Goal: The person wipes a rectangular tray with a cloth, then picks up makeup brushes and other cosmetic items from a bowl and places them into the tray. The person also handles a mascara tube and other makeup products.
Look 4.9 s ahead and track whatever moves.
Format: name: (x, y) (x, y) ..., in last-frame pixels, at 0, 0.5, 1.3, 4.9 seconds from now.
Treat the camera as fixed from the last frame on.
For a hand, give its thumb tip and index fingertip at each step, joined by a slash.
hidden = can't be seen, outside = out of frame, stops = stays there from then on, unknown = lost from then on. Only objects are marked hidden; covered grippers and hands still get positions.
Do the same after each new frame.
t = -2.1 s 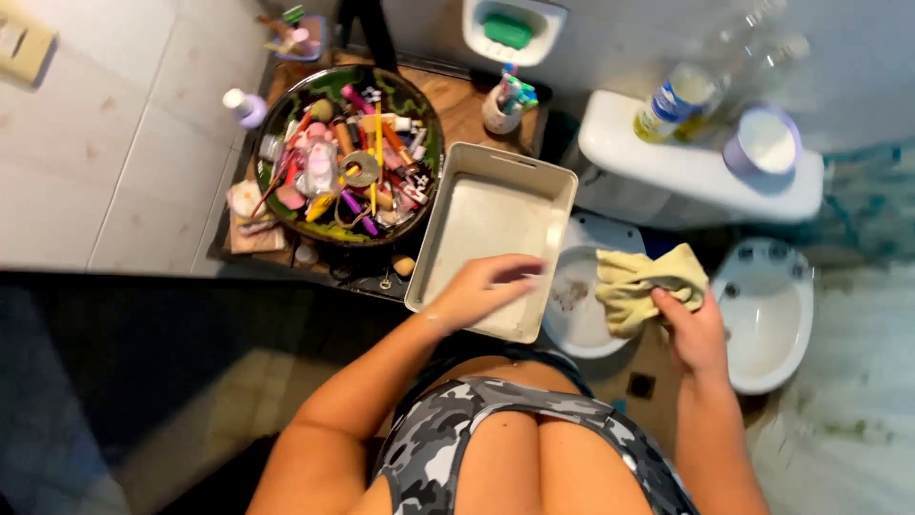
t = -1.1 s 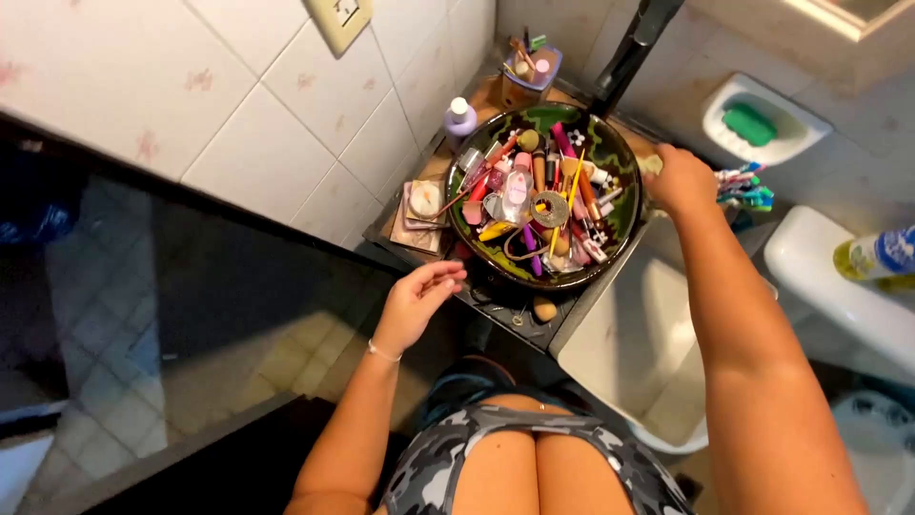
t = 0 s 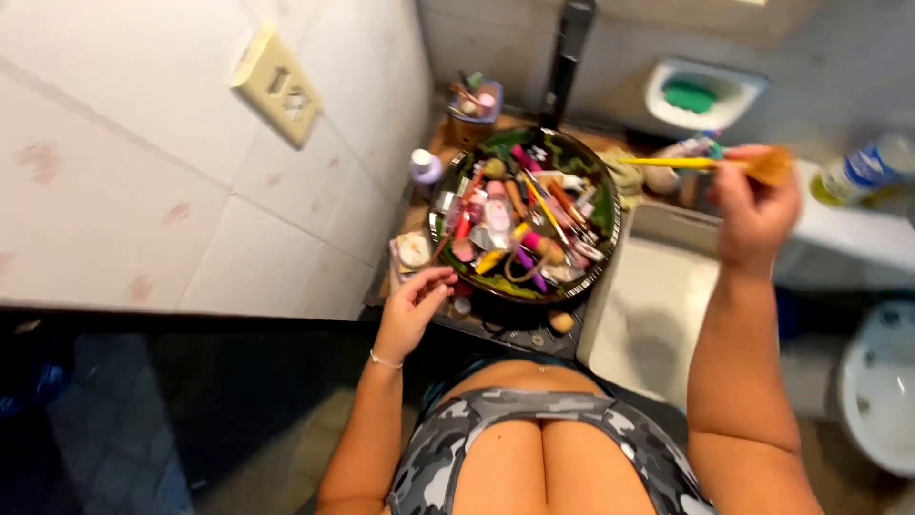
yellow-handled fan brush: (701, 163) (749, 302) (590, 233) (552, 204)
left hand: (445, 288)/(452, 272) (527, 268)/(540, 254) (411, 306)/(416, 287) unknown
right hand: (727, 166)/(733, 161) (768, 285)/(763, 281) (559, 193)/(575, 199) (704, 320)/(720, 307)

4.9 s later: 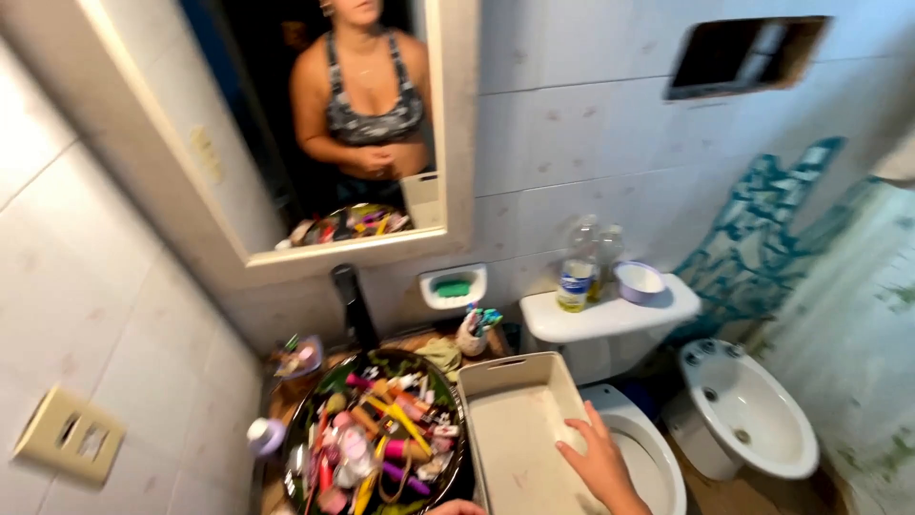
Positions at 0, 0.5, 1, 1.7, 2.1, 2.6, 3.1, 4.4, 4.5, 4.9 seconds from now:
yellow-handled fan brush: (400, 421) (400, 421) (400, 421) (400, 421) (400, 421) (400, 421) (400, 421) (430, 396) (444, 399) (500, 423)
clear bottle with pink cap: (353, 448) (353, 448) (353, 448) (353, 448) (353, 448) (353, 448) (352, 442) (347, 446) (357, 427) (371, 393)
right hand: (559, 445)/(564, 428) (483, 441)/(475, 423) (417, 469)/(405, 461) (441, 476)/(428, 468) (430, 481)/(419, 474) (542, 396)/(538, 385) (573, 429)/(574, 406) (446, 407)/(444, 408) (460, 411)/(460, 412) (514, 439)/(510, 439)

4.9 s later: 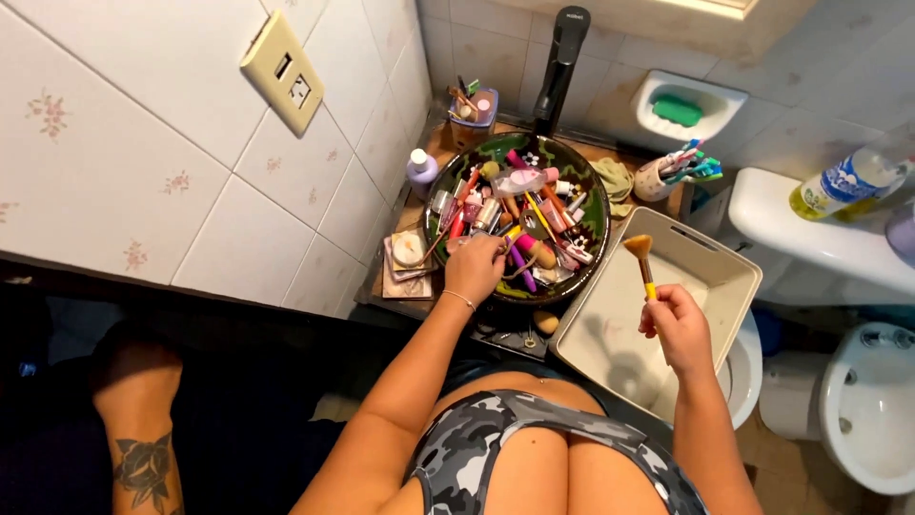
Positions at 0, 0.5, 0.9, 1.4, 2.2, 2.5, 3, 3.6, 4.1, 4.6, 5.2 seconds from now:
yellow-handled fan brush: (648, 282) (654, 280) (644, 279) (594, 288) (595, 224) (692, 263) (660, 252) (670, 255) stops
yellow mascara tube: (512, 235) (497, 243) (437, 230) (562, 298) (547, 216) stops
small round olive-bristled brush: (489, 170) (489, 170) (489, 170) (489, 170) (490, 161) (491, 158) (600, 327) (608, 303) (651, 259) (624, 248) (622, 251)
left hand: (502, 258)/(503, 244) (491, 261)/(479, 249) (423, 229)/(440, 259) (547, 284)/(558, 320) (491, 172)/(495, 167) (493, 168)/(491, 149) (604, 336)/(618, 318) (607, 321)/(618, 289) (571, 333)/(593, 292) (566, 341)/(587, 296) (532, 235)/(524, 210)
right hand: (651, 303)/(646, 301) (659, 303)/(655, 298) (646, 298)/(642, 295) (568, 298)/(560, 283) (580, 229)/(589, 216) (691, 276)/(695, 267) (662, 266)/(676, 256) (618, 315)/(622, 292) (657, 266)/(665, 254) (621, 258)/(629, 254) (649, 314)/(646, 301)

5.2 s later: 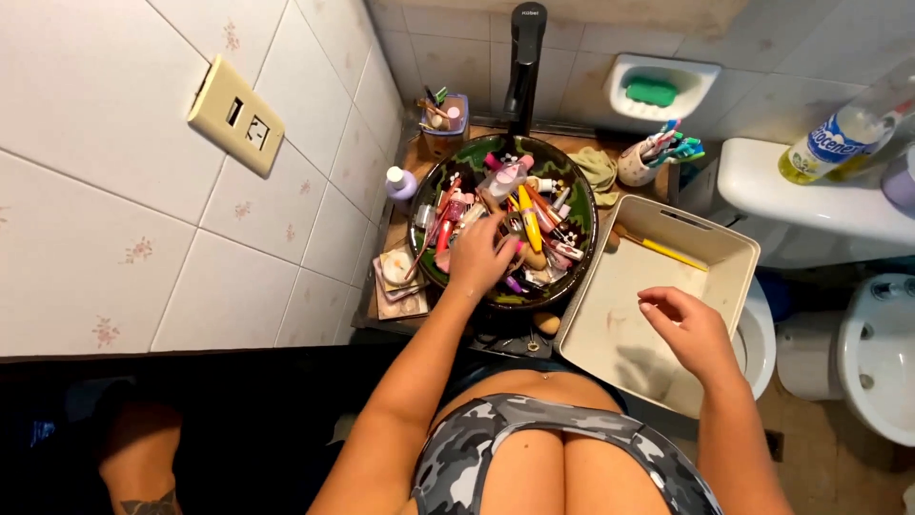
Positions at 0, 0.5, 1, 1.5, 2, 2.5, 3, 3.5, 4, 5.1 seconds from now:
yellow mascara tube: (530, 219) (569, 218) (635, 294) (678, 311) (615, 283) (574, 324) (574, 334) (576, 326) stops
stubby pink-handled brush: (528, 255) (528, 255) (528, 255) (528, 255) (528, 255) (528, 255) (528, 255) (528, 255) (528, 255) (656, 266)
left hand: (517, 240)/(506, 216) (578, 234)/(563, 236) (457, 239)/(454, 219) (470, 199)/(449, 200) (473, 205)/(452, 204) (470, 207)/(455, 201) (524, 243)/(502, 231) (511, 252)/(512, 248) (468, 233)/(457, 214) (548, 307)/(552, 281)
right hand: (645, 307)/(641, 294) (635, 297)/(634, 275) (644, 279)/(623, 280) (694, 294)/(662, 291) (601, 268)/(620, 304) (584, 317)/(588, 332) (575, 304)/(581, 296) (602, 282)/(598, 258) (526, 226)/(528, 220) (632, 273)/(644, 261)

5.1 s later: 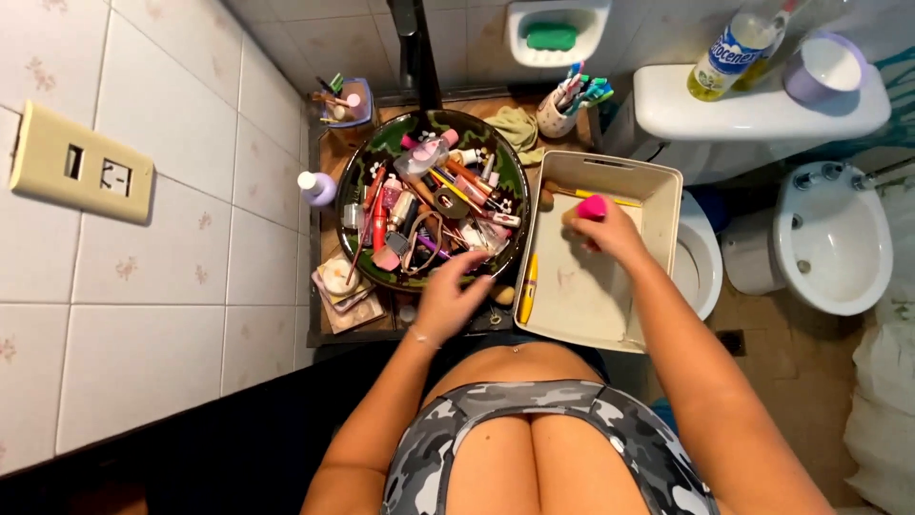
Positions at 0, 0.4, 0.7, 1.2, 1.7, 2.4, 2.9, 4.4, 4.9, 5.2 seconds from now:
stubby pink-handled brush: (590, 210) (547, 203) stops
dark pink lip gloss tube: (500, 217) (500, 217) (500, 217) (500, 217) (536, 216) (623, 306) (625, 318) (615, 322) stops
orange-brown lip gloss tube: (465, 175) (465, 175) (465, 175) (465, 175) (465, 175) (465, 175) (465, 175) (611, 324) stops
left hand: (491, 280)/(490, 253) (531, 317)/(532, 271) (533, 319)/(531, 270) (493, 295)/(487, 266) (479, 294)/(478, 272) (539, 327)/(535, 297) (535, 329)/(530, 289) (531, 326)/(527, 295) (529, 326)/(528, 294) (534, 336)/(526, 294)
right hand: (570, 222)/(579, 208) (537, 222)/(553, 202) (535, 225)/(552, 208) (527, 212)/(528, 203) (558, 191)/(561, 185) (619, 275)/(626, 267) (614, 283)/(617, 286) (623, 312)/(612, 310) (548, 263)/(547, 264) (456, 203)/(460, 190)

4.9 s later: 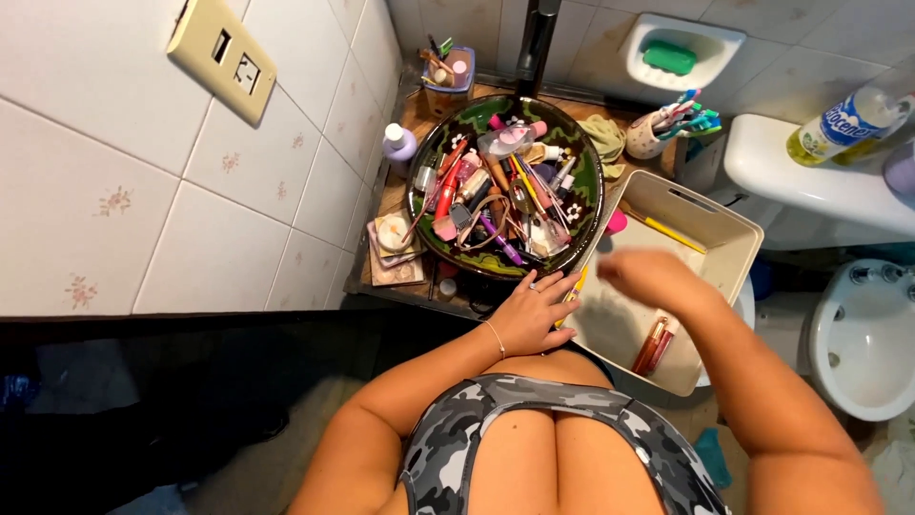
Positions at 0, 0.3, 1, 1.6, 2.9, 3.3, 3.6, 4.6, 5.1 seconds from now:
tan makeup tube with black cap: (497, 172) (497, 172) (497, 172) (494, 173) (646, 246) (644, 240) (656, 246) stops
thin yellow makeup brush: (526, 182) (526, 182) (526, 182) (526, 182) (526, 182) (526, 182) (526, 182) (661, 145) hidden
right hand: (608, 279)/(605, 280) (531, 195)/(537, 185) (580, 190)/(586, 168) (494, 183)/(503, 176) (679, 255)/(687, 241) (655, 253)/(662, 238) (665, 207)/(667, 195) (702, 167)/(701, 154) (672, 208)/(670, 209)

